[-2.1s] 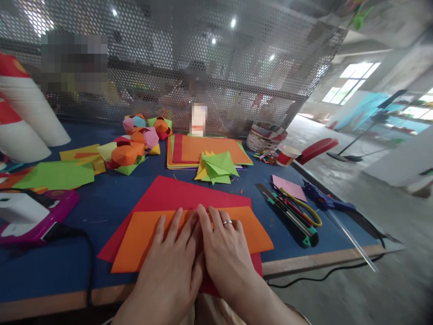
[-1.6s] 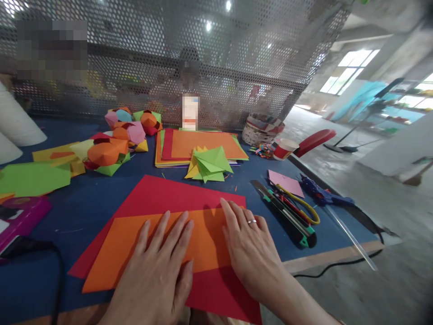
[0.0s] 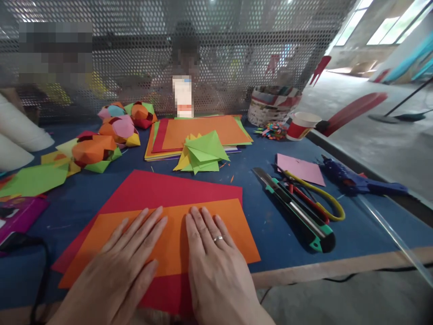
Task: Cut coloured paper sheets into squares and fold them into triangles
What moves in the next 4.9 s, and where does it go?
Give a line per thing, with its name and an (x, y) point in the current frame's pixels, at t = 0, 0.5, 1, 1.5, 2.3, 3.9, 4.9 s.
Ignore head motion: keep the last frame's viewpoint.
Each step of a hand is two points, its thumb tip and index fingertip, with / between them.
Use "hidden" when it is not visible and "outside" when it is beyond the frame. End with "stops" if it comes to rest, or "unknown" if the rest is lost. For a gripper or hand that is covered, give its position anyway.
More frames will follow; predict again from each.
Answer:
folded orange paper sheet: (167, 238) (172, 240) (172, 239) (173, 239) (166, 241) (157, 242) (164, 239)
right hand: (195, 261)/(185, 217) (203, 254)/(197, 217) (198, 257)/(195, 220) (209, 258)/(200, 218) (213, 258)/(201, 219) (203, 307)/(216, 225) (193, 261)/(176, 229)

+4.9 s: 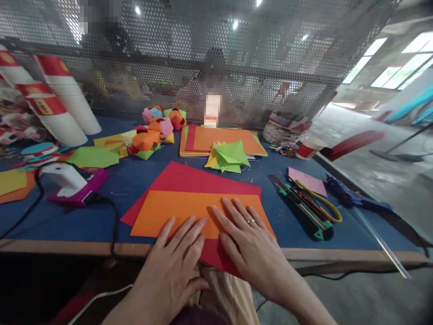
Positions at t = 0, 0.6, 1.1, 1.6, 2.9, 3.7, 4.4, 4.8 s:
black and green utility knife: (304, 209) (304, 209) (304, 209) (304, 209) (297, 199) (329, 244) (328, 252) (319, 247)
left hand: (214, 284)/(204, 238) (192, 283)/(186, 243) (166, 272)/(157, 237) (203, 276)/(198, 244) unknown
right hand: (224, 234)/(210, 210) (269, 234)/(251, 211) (251, 242)/(247, 211) (213, 251)/(195, 226) (301, 205)/(302, 192) (344, 257)/(330, 231) (346, 269)/(331, 239) (337, 264)/(322, 236)

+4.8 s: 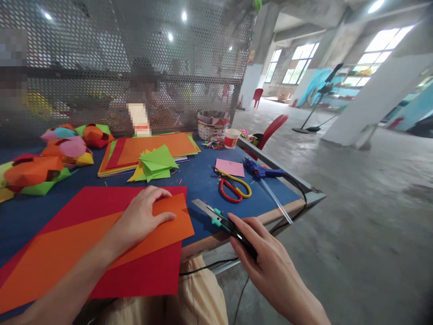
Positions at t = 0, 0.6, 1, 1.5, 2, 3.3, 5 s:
folded orange paper sheet: (110, 238) (110, 240) (110, 240) (108, 242) (105, 243) (107, 234) (100, 245)
black and green utility knife: (229, 227) (226, 229) (228, 238) (224, 246) (222, 244) (217, 243) (203, 248)
left hand: (175, 211)/(169, 200) (176, 208)/(168, 201) (173, 205)/(169, 204) (172, 202)/(170, 201) (178, 247)/(186, 215) (180, 256)/(190, 217) (108, 222)/(106, 207)
right hand: (235, 238)/(226, 217) (235, 240)/(224, 218) (240, 247)/(226, 226) (239, 257)/(221, 235) (234, 256)/(219, 234) (230, 256)/(216, 235) (218, 261)/(207, 238)

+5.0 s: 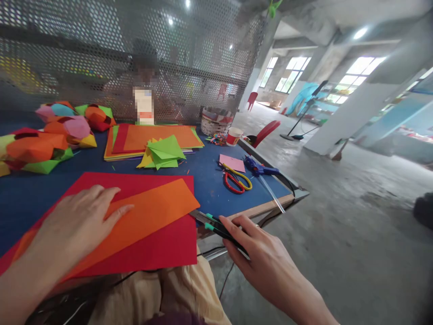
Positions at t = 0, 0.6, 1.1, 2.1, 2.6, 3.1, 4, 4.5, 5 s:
folded orange paper sheet: (115, 224) (112, 229) stops
black and green utility knife: (219, 227) (219, 228) (217, 230) (209, 232) (207, 234) (201, 235) (199, 238) (197, 241) (192, 242)
left hand: (126, 203)/(117, 190) (171, 222)/(181, 205) (170, 221)/(182, 203) (170, 222)/(181, 204) (170, 222)/(181, 204) (171, 223)/(181, 204) (143, 225)/(157, 205) (133, 234)/(154, 217) (132, 234)/(154, 218)
right hand: (230, 239)/(219, 220) (230, 238)/(217, 220) (228, 241)/(215, 223) (221, 242)/(208, 225) (217, 245)/(204, 227) (213, 245)/(200, 227) (211, 248)/(197, 230) (209, 250)/(194, 234) (205, 253)/(190, 236)

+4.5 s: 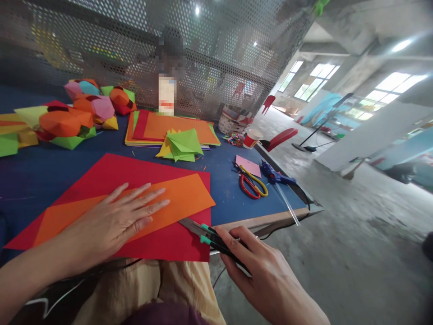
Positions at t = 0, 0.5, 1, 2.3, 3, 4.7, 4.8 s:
folded orange paper sheet: (129, 215) (130, 215) (129, 214) (129, 211) (129, 212) (155, 209) (167, 205)
black and green utility knife: (214, 239) (209, 239) (203, 245) (186, 256) (178, 258) (197, 248) (205, 243)
left hand: (151, 222)/(170, 207) (150, 222)/(169, 209) (149, 222)/(169, 205) (150, 221)/(169, 205) (151, 221)/(169, 203) (148, 191)/(144, 191) (157, 191)/(153, 189)
right hand: (225, 251)/(211, 232) (221, 252)/(207, 233) (214, 259)/(202, 235) (197, 270)/(187, 244) (189, 275)/(180, 247) (206, 264)/(198, 237) (215, 260)/(206, 234)

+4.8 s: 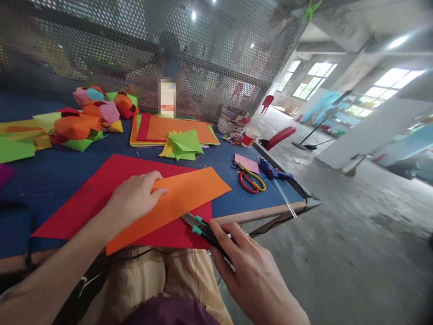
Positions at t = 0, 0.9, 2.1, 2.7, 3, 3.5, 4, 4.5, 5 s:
black and green utility knife: (206, 232) (209, 234) (205, 237) (202, 237) (200, 239) (198, 245) (195, 245) (192, 247) (189, 250)
left hand: (161, 188)/(157, 186) (177, 220)/(189, 205) unknown
right hand: (216, 246)/(207, 224) (219, 247)/(209, 227) (218, 248)/(207, 228) (216, 251)/(205, 230) (213, 254)/(203, 234) (211, 258)/(200, 235) (209, 258)/(198, 236) (205, 259)/(195, 237) (202, 261)/(190, 240)

